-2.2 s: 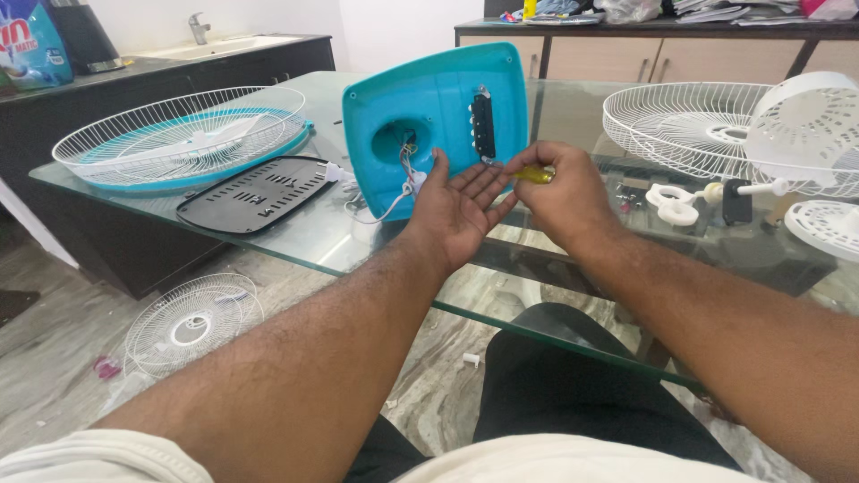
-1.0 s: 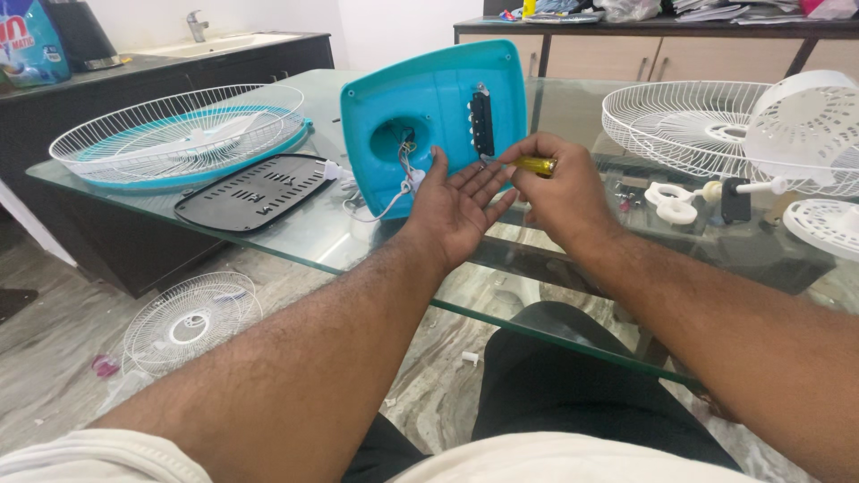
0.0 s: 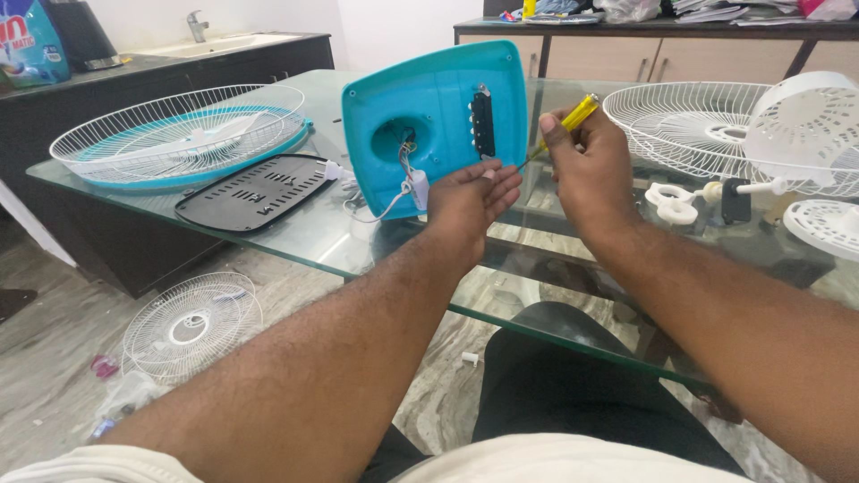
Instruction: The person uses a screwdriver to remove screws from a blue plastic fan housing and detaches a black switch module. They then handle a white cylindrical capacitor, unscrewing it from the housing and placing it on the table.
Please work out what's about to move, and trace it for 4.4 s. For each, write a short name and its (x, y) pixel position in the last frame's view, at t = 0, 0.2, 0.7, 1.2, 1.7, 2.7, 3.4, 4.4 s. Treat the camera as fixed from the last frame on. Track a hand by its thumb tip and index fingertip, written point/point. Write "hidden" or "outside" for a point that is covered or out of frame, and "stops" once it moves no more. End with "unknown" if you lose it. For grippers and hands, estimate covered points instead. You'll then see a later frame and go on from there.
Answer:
yellow-handled screwdriver: (561, 127) (562, 125) (520, 193) (511, 211) (516, 225) stops
right hand: (542, 115)/(546, 124) (537, 121)/(545, 126) (520, 209)/(518, 182) (521, 217)/(519, 206) (521, 221)/(516, 212) (623, 189)/(623, 184) (636, 167)/(638, 165) (647, 156)/(642, 142)

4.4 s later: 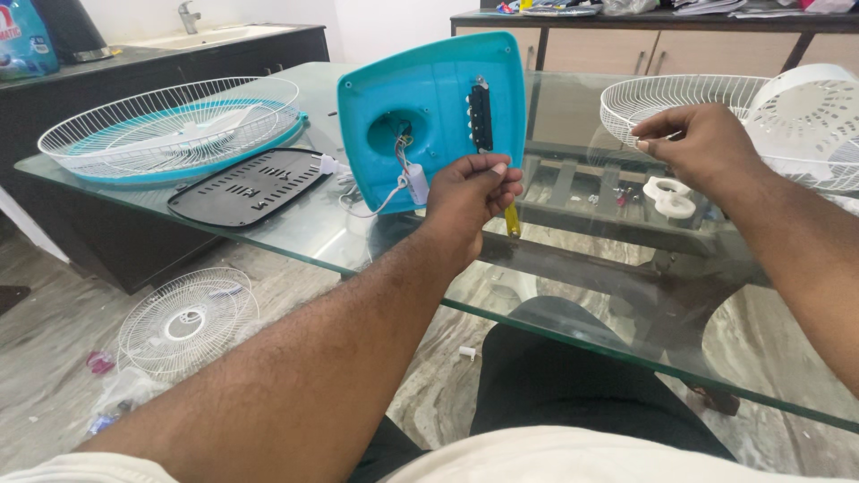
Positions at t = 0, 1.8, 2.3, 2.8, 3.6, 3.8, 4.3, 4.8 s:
small metal screw: (636, 140) hidden hidden (560, 171) (526, 185) (527, 184) (618, 164) (577, 181)
left hand: (501, 168)/(505, 164) (504, 169)/(507, 164) (504, 169)/(507, 164) (518, 175)/(521, 169) (522, 185)/(522, 170) (521, 182)/(522, 169) (519, 175)/(519, 166) (514, 172)/(517, 168)
right hand: (643, 149)/(638, 134) (680, 200)/(687, 193) (675, 184)/(699, 183) (570, 180)/(574, 172) (538, 190)/(532, 183) (538, 188)/(536, 181) (627, 165)/(624, 156) (587, 183)/(580, 177)

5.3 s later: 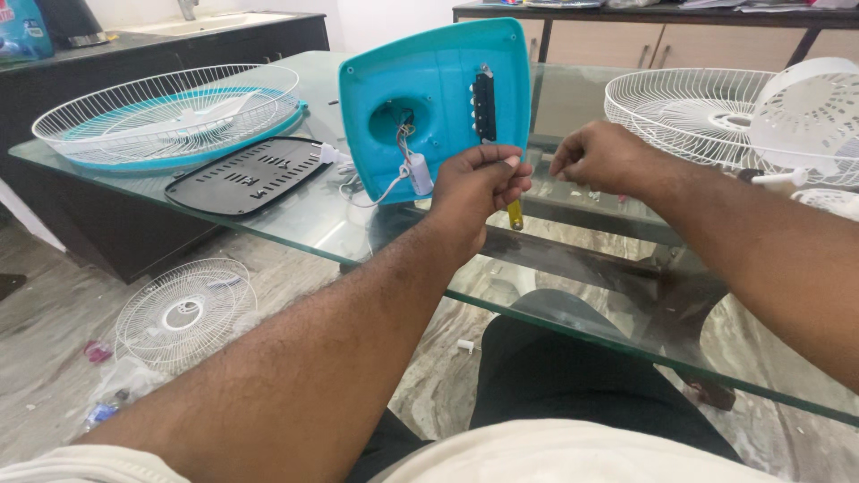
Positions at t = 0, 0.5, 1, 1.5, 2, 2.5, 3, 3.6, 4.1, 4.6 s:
yellow-handled screwdriver: (515, 211) (515, 211) (515, 211) (515, 203) (538, 134) (528, 70) (534, 77) stops
left hand: (512, 161)/(516, 156) (512, 158)/(516, 153) (489, 153)/(492, 148) (491, 148)/(493, 132) (469, 68)/(488, 7) (451, 103)/(494, 22) (452, 76)/(491, 10) (430, 69)/(480, 15) (462, 76)/(494, 21) (456, 82)/(492, 15)
right hand: (565, 179)/(556, 174) (569, 152)/(567, 144) (508, 208)/(533, 202) (522, 218)/(539, 215) (535, 140)/(539, 121) (527, 72)/(539, 57) (534, 84)/(542, 71) (532, 79)/(541, 70) (534, 67)/(540, 64) (532, 63)/(551, 77)

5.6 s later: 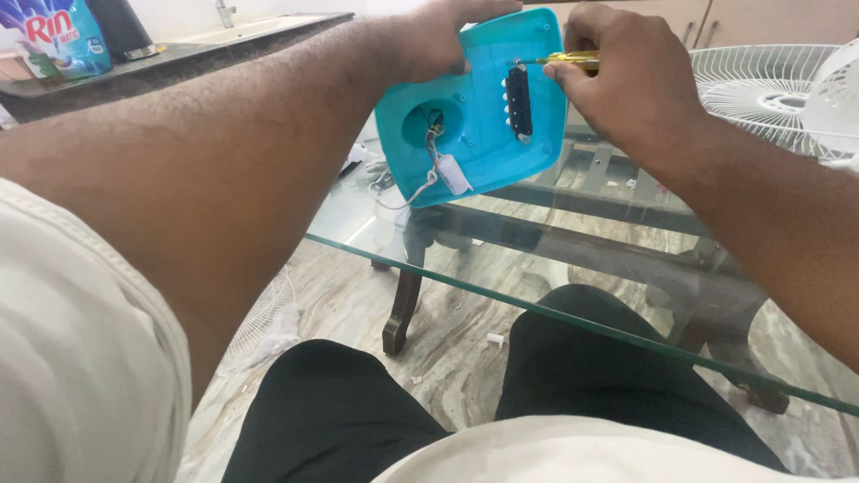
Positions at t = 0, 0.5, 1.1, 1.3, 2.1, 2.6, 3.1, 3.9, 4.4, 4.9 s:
left hand: (474, 74)/(513, 4) (492, 78)/(514, 13) (509, 81)/(520, 47) (515, 79)/(510, 52) (519, 82)/(517, 58) (523, 80)/(525, 59) (520, 79)/(523, 59) (520, 77)/(522, 54) stops
right hand: (544, 70)/(570, 51) (550, 59)/(578, 60) (547, 49)/(576, 53) (554, 43)/(576, 72) (542, 74)/(568, 62) (551, 62)/(578, 63) (553, 55)/(581, 58) (551, 56)/(568, 45) (559, 49)/(574, 45) (559, 48)/(575, 42)

